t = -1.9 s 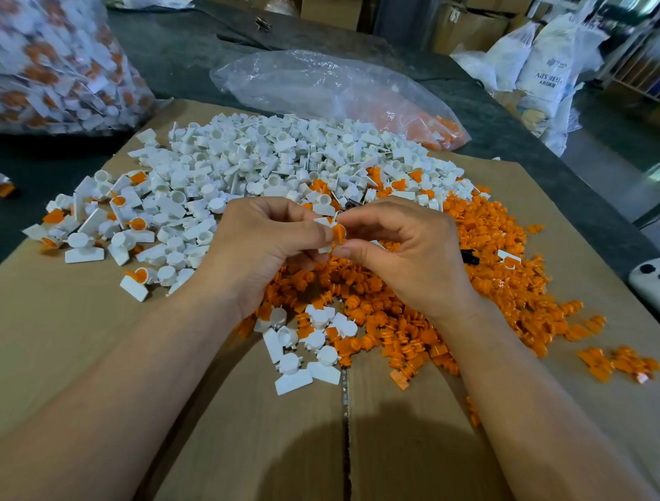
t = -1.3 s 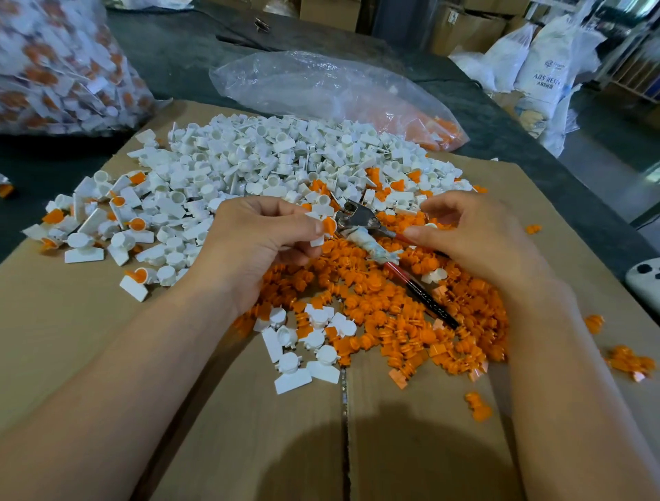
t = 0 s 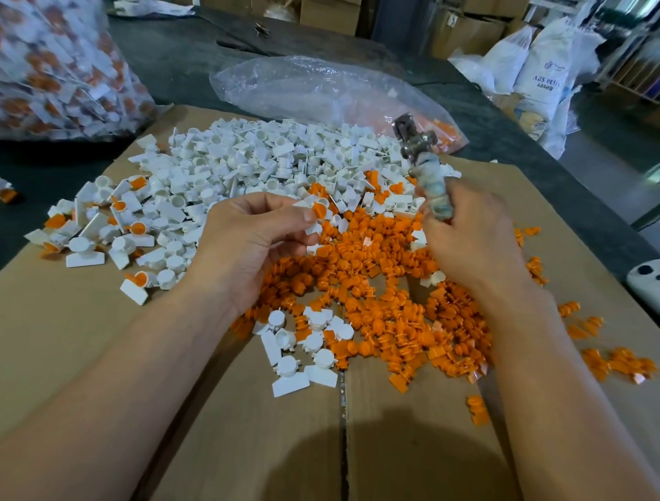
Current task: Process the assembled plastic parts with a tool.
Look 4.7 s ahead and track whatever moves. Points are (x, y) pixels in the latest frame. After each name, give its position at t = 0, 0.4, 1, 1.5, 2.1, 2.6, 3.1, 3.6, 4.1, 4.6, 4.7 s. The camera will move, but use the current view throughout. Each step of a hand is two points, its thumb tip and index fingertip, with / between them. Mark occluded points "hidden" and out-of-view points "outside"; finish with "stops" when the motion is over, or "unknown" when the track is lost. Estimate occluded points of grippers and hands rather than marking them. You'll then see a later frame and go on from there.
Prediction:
pliers with taped red and black handles: (433, 186) (403, 200) (383, 214) (367, 225) (367, 228) (357, 233) (354, 236) (366, 223) (392, 224) (393, 234) (392, 234)
white plastic part with orange insert: (315, 212) (304, 205) (309, 193) (305, 186) (309, 191) (302, 195) (300, 199) (303, 197) (315, 208) (332, 223) (331, 223)
left hand: (318, 217)/(304, 214) (308, 209)/(299, 209) (307, 199)/(299, 200) (310, 190)/(299, 189) (313, 198)/(305, 198) (304, 201)/(298, 202) (305, 203)/(297, 204) (305, 201)/(298, 204) (321, 217)/(320, 205) (334, 227)/(332, 215) (334, 227)/(332, 215)
right hand: (424, 208)/(421, 209) (379, 208)/(398, 211) (357, 234)/(381, 240) (345, 250)/(361, 239) (342, 249)/(371, 255) (336, 253)/(364, 257) (337, 249)/(358, 255) (342, 244)/(375, 241) (366, 242)/(404, 220) (360, 252)/(398, 219) (361, 253)/(397, 219)

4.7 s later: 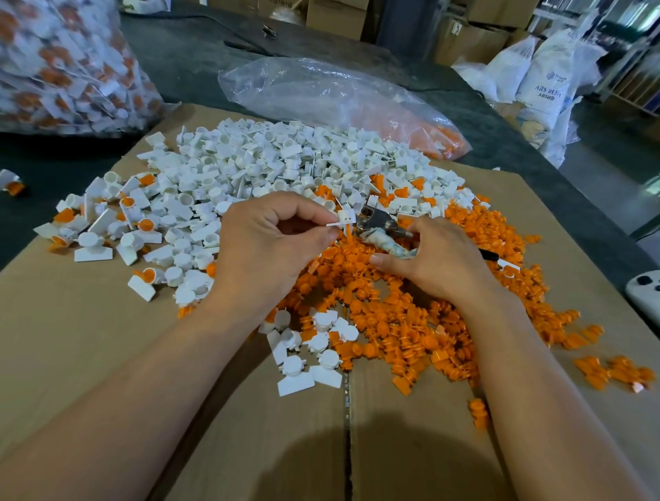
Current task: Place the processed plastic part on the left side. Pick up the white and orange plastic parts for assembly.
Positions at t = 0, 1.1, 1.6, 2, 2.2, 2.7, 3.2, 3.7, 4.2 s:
pliers with taped red and black handles: (397, 238) (471, 259) stops
white plastic part with orange insert: (338, 225) (301, 211) (163, 148) hidden hidden hidden hidden hidden hidden
left hand: (340, 229)/(341, 217) (292, 202)/(298, 206) (189, 153)/(197, 146) unknown
right hand: (365, 256)/(401, 223) (362, 259)/(399, 223) (363, 258)/(400, 217) (363, 257)/(400, 218) (363, 257)/(400, 219) (354, 238)/(363, 217) (331, 247)/(327, 235) (359, 215)/(354, 219) (361, 212)/(345, 194)

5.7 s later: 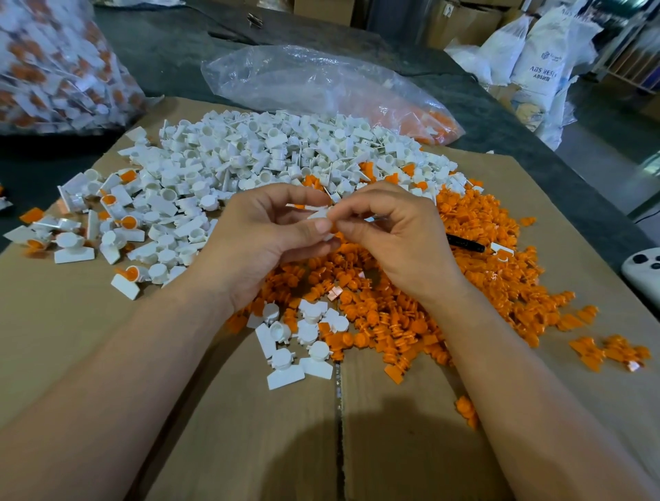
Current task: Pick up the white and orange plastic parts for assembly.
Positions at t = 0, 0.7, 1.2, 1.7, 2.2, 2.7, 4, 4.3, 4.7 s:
left hand: (330, 229)/(334, 203) (326, 215)/(327, 188) (329, 228)/(326, 205) (327, 226)/(328, 201) (326, 229)/(330, 205) (328, 235)/(334, 217) (324, 235)/(323, 227) (329, 233)/(322, 223) (318, 232)/(314, 230)
right hand: (333, 220)/(326, 203) (325, 220)/(322, 189) (329, 219)/(321, 187) (329, 218)/(328, 181) (330, 221)/(334, 186) (329, 227)/(330, 190) (323, 235)/(326, 180) (320, 239)/(328, 198) (320, 242)/(318, 192)

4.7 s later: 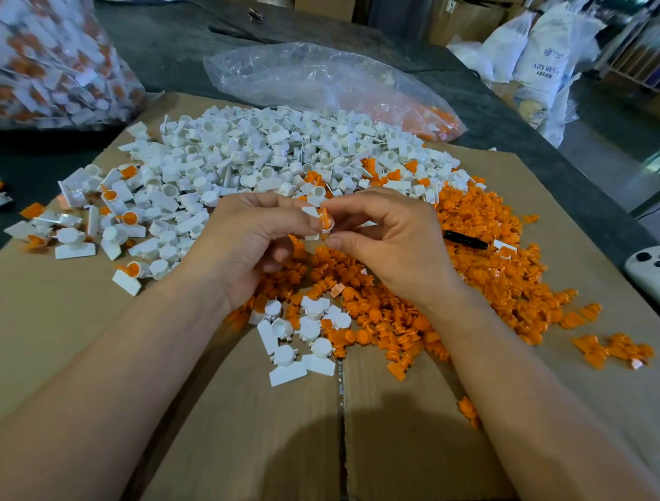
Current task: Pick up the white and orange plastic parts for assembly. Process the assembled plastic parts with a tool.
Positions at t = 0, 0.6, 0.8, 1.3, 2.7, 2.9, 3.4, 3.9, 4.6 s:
pliers with taped red and black handles: (459, 238) (459, 238) (459, 238) (459, 238) (403, 218) (413, 172) (386, 188) (361, 201) (356, 207)
white plastic part with tab: (311, 213) (314, 213) (314, 214) (317, 217) (309, 206) (304, 194) (293, 178) (284, 166) (286, 170)
orange plastic insert: (326, 219) (329, 222) (330, 224) (332, 227) (323, 212) (318, 198) (308, 179) (300, 164) (302, 169)
left hand: (321, 229)/(317, 226) (325, 230)/(320, 227) (325, 232)/(320, 227) (327, 235)/(325, 226) (320, 220)/(318, 214) (317, 204)/(308, 196) (303, 188)/(299, 178) (299, 173)/(293, 166) (302, 177)/(296, 173)
right hand: (323, 239)/(321, 188) (319, 247)/(318, 193) (319, 241)/(325, 179) (325, 236)/(326, 196) (400, 240)/(411, 218) (419, 206)/(419, 196) (370, 204)/(382, 196) (347, 221)/(357, 196) (342, 227)/(356, 226)

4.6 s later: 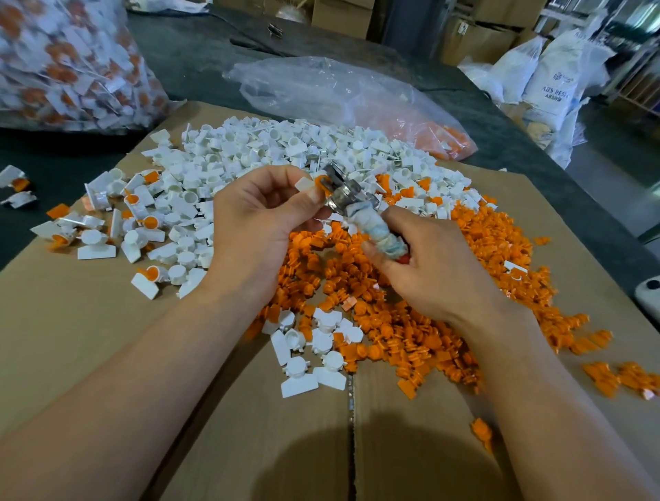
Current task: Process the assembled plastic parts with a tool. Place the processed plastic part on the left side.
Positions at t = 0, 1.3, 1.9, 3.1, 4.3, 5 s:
pliers with taped red and black handles: (372, 224) (362, 229) (410, 208) (399, 230) (402, 237) (402, 237)
white plastic part with tab: (306, 185) (299, 189) (317, 198) (342, 233) hidden hidden
orange plastic insert: (322, 185) (313, 189) (326, 192) (352, 236) hidden hidden
left hand: (321, 192)/(317, 188) (311, 199)/(309, 193) (314, 195)/(316, 195) (339, 223)/(351, 212) (270, 195)/(276, 192) (317, 234)/(320, 227)
right hand: (357, 242)/(371, 242) (358, 252)/(370, 246) (384, 225)/(418, 219) (371, 253)/(406, 211) (371, 256)/(404, 216) (336, 318)/(331, 295)

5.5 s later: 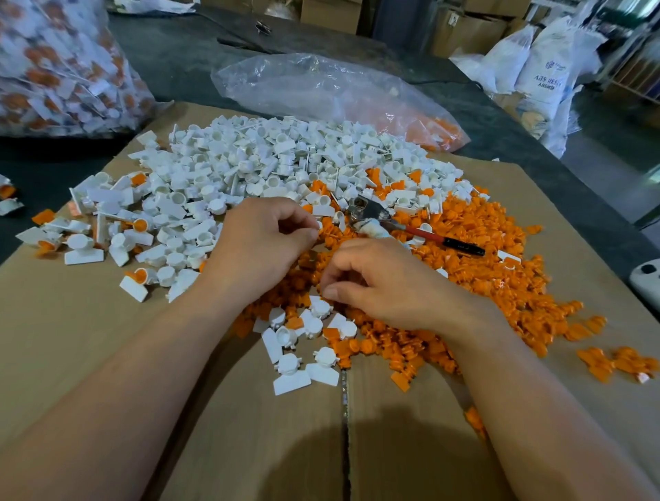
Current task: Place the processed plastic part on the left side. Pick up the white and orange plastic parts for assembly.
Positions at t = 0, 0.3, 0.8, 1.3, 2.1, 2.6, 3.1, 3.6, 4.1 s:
white plastic part with tab: (320, 307) (320, 308) (333, 247) (316, 223) (322, 227) (331, 224) (338, 229) (330, 222) (322, 220)
left hand: (316, 225)/(323, 230) (316, 222)/(325, 228) (338, 266)/(347, 231) (316, 228)/(318, 210) (329, 241)/(325, 229) (336, 240)/(335, 228) (339, 241)/(346, 223) (333, 235)/(337, 223) (327, 237)/(329, 226)
right hand: (313, 289)/(314, 289) (310, 314)/(299, 297) (329, 245)/(323, 236) (321, 294)/(323, 275) (338, 228)/(350, 217) (339, 231)/(346, 225) (341, 232)/(351, 235) (330, 234)/(340, 225) (323, 244)/(325, 217)

